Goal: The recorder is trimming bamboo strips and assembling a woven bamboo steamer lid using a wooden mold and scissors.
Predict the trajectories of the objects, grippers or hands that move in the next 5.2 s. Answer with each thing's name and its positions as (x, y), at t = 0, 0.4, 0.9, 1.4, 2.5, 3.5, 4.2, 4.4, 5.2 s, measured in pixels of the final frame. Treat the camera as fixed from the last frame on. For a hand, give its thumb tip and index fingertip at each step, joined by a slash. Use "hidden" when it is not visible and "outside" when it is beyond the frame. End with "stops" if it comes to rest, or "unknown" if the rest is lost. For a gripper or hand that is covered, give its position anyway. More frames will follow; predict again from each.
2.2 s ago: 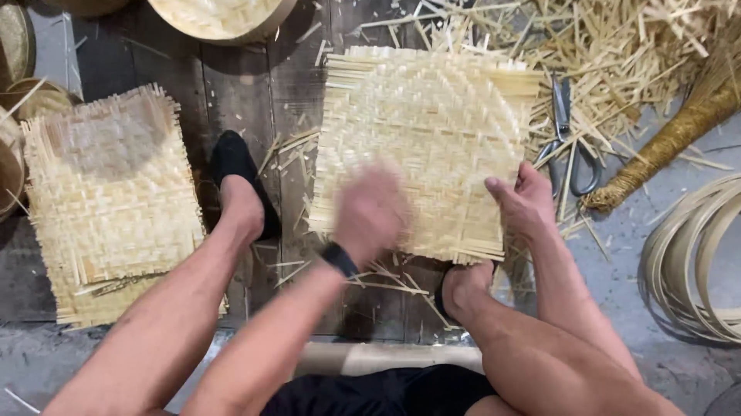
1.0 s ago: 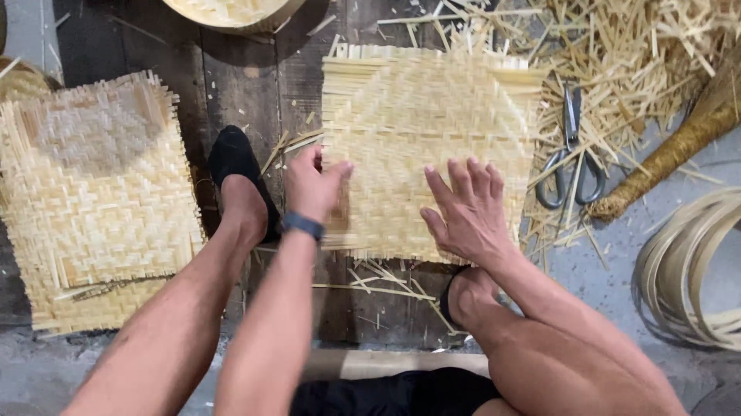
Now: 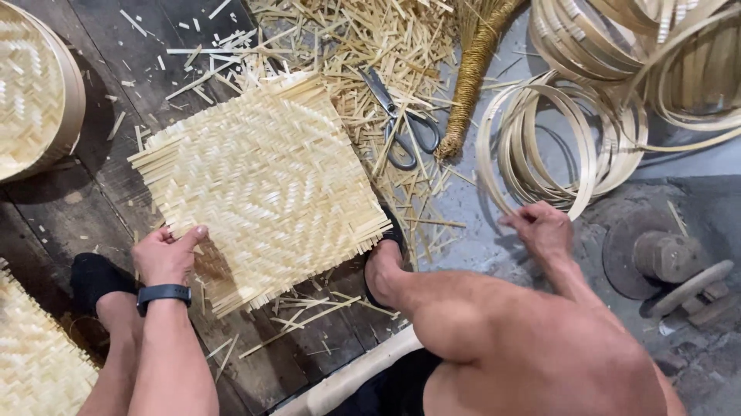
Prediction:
woven bamboo mat with diamond pattern: (262, 191) (269, 199) (269, 199) (269, 199) (269, 199) (269, 199) (255, 179) (275, 189) (299, 207)
bamboo hoop: (536, 156) (605, 102) (261, 181) (209, 195) (271, 194) (278, 180) (250, 185) (268, 192) (286, 205)
left hand: (201, 228)/(186, 234) (196, 214)/(96, 205) (112, 197)/(153, 201) (87, 234)/(109, 228) (206, 232)/(200, 220) (223, 240)/(219, 238) (291, 238)/(286, 244) unknown
right hand: (501, 222)/(515, 218) (561, 206)/(564, 200) (408, 106)/(396, 35) (338, 154)/(329, 109) (341, 153)/(344, 148) (343, 146)/(347, 141) (266, 281)/(243, 225) (281, 288)/(258, 244) (258, 134)/(260, 138)

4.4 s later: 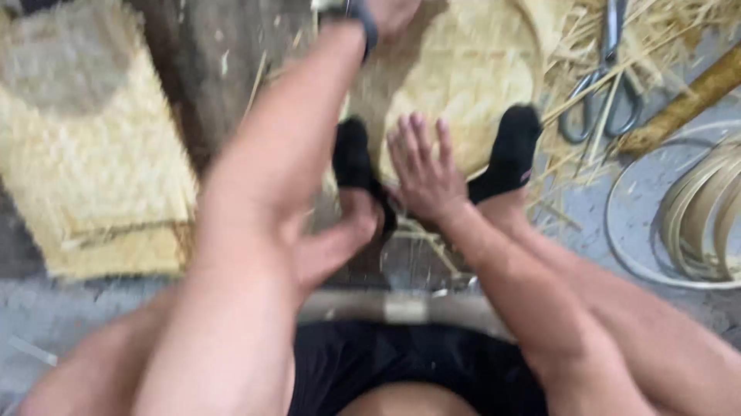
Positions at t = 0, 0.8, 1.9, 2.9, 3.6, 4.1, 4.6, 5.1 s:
woven bamboo mat with diamond pattern: (446, 81) (455, 117) (415, 131) (418, 130) (451, 137) (424, 131) (424, 132) (419, 137)
bamboo hoop: (442, 81) (453, 112) (417, 132) (421, 132) (453, 138) (427, 131) (427, 132) (421, 137)
round wooden mold: hidden hidden hidden hidden (453, 138) (425, 132) (425, 133) (421, 137)
large metal scissors: (607, 76) (607, 76) (607, 76) (607, 76) (607, 76) (562, 144) (524, 122) (528, 124)
right hand: (385, 189)/(394, 132) (484, 0)/(478, 7) (538, 43)/(517, 65) (555, 106)/(511, 120) (574, 143)/(606, 131) (538, 175)/(538, 173) (524, 147)/(553, 132) (539, 136)/(550, 124)

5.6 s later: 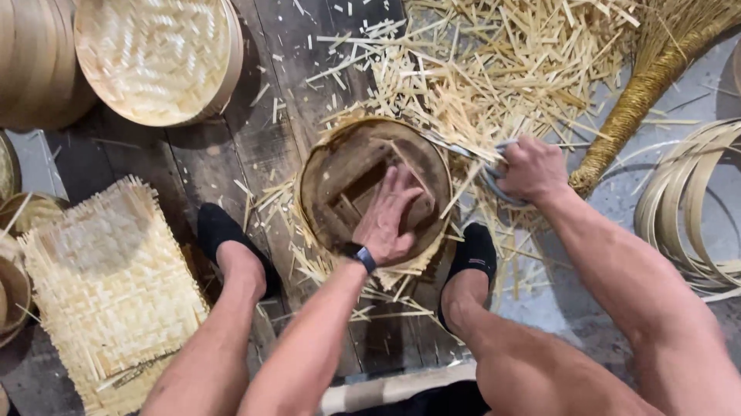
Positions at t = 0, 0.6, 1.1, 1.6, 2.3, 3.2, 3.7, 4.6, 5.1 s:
large metal scissors: (484, 159) (471, 161) (464, 147) (452, 138) (455, 150) (455, 146) (458, 143) (467, 146) (460, 152)
left hand: (410, 229)/(409, 181) (429, 213)/(385, 181) (416, 231)/(396, 181) (402, 250)/(401, 194) (420, 213)/(376, 163) (395, 245)/(395, 186) (416, 212)/(370, 174) (397, 252)/(391, 194) (371, 270)/(396, 212)
right hand: (486, 169)/(506, 158) (479, 172)/(501, 156) (470, 161)/(498, 148) (457, 152)/(484, 132) (477, 156)/(486, 146) (467, 154)/(486, 147) (460, 160)/(488, 148) (484, 150)/(498, 149) (473, 169)/(496, 154)

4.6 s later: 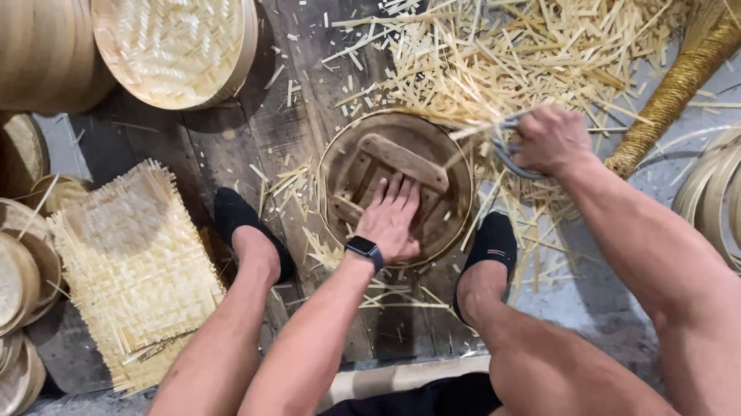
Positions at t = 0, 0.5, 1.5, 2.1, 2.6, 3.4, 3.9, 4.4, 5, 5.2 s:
woven bamboo mat with diamond pattern: (396, 187) (397, 195) (407, 201) (397, 198) (404, 183) (373, 166) (325, 134) (371, 159) (370, 98) (212, 18)
bamboo hoop: (396, 187) (397, 195) (407, 201) (397, 198) (404, 183) (373, 166) (325, 134) (371, 159) (370, 98) (212, 18)
round wooden mold: (396, 188) (397, 195) (405, 202) (395, 200) (405, 183) (392, 158) (503, 215) (427, 185) (404, 166) (404, 166)
large metal scissors: (496, 134) (488, 140) (556, 114) stops
left hand: (417, 243)/(413, 183) (391, 260)/(418, 202) (428, 123)/(419, 123) (326, 162)/(322, 172) (340, 222)/(338, 219) (365, 242)/(336, 222) (255, 175)/(261, 156) (265, 121)/(275, 138) (364, 198)/(373, 181) (259, 118)/(266, 112)
right hand: (514, 136)/(530, 135) (502, 157)/(528, 141) (467, 189)/(470, 191) (465, 214)/(469, 211) (482, 200)/(484, 192) (405, 191)/(407, 156) (534, 170)/(483, 160) (491, 201)/(459, 213) (492, 202)/(474, 214) (494, 201)/(476, 213)

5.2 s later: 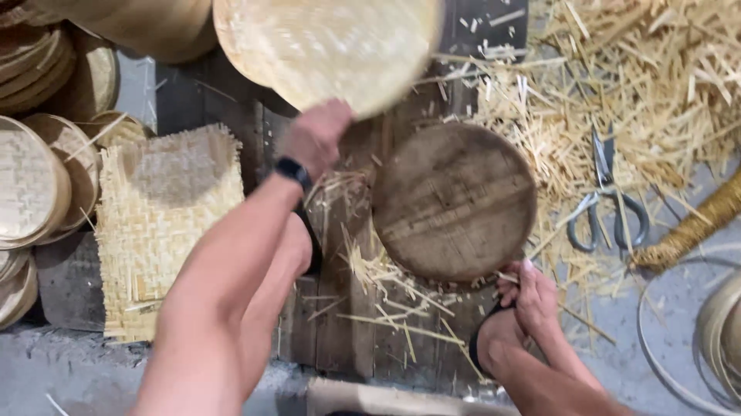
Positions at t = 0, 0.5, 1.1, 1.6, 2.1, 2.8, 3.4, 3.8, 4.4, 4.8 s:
woven bamboo mat with diamond pattern: (336, 29) outside outside (261, 87) stops
bamboo hoop: (336, 29) outside outside (261, 87) stops
woven bamboo mat with stepped pattern: (168, 214) (168, 214) (168, 214) (172, 224) (178, 230) (465, 237) (453, 211) (494, 209) (458, 209) (426, 199)
bamboo hoop: (709, 344) (709, 344) (709, 344) (709, 344) (709, 344) (709, 344) (709, 344) (709, 344) (709, 344) outside
left hand: (339, 124)/(345, 120) (294, 84)/(308, 67) (300, 60)/(313, 43) (247, 233)/(198, 225) (145, 238)/(149, 243) (414, 321)/(417, 318) (377, 217)/(364, 216) (428, 261)/(423, 261) (384, 212)/(375, 210) (365, 210)/(352, 207)
right hand: (526, 262)/(503, 270) (526, 263)/(504, 271) (526, 268)/(504, 276) (525, 262)/(505, 270) (525, 261)/(506, 269) (600, 237)/(550, 235) (508, 238)/(558, 213) (446, 268)/(448, 230) (461, 264)/(464, 227) (623, 345)/(660, 346)

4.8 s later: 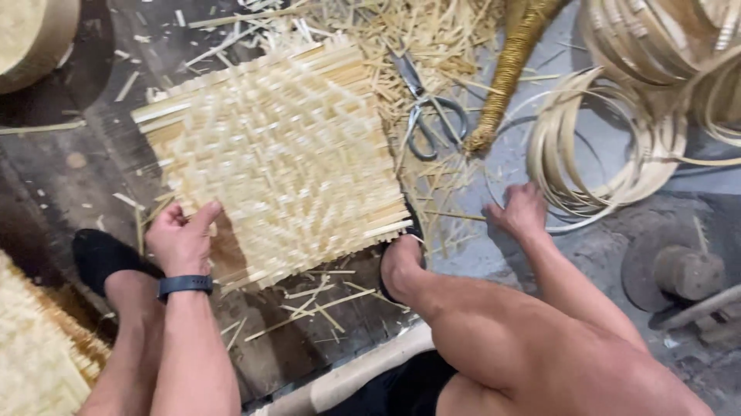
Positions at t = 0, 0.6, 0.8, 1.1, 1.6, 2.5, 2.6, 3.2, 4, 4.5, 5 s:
woven bamboo mat with stepped pattern: (278, 162) (270, 190) (270, 190) (270, 190) (270, 190) (270, 190) (270, 190) (270, 190) (265, 167) (252, 156) (277, 158)
bamboo hoop: (556, 162) (621, 199) (481, 134) (331, 224) (253, 186) (289, 170) (291, 170) (296, 166) (292, 159) (282, 164) (296, 167)
left hand: (215, 203)/(200, 206) (505, 164)/(516, 108) (183, 83)/(236, 95) (82, 133)/(118, 179) (81, 159)/(114, 189) (216, 192)/(209, 181) (218, 190)/(211, 180) (227, 192)/(221, 183) (254, 88)/(239, 91) (257, 84)/(263, 85) (245, 96)/(252, 114)
right hand: (488, 205)/(510, 191) (740, 132)/outside outside outside/(568, 79) (452, 29)/(458, 104) (372, 125)/(376, 114) (373, 124)/(377, 113) (379, 129)/(387, 118) (296, 256)/(279, 199) (278, 102)/(270, 78) (317, 95)/(324, 106)

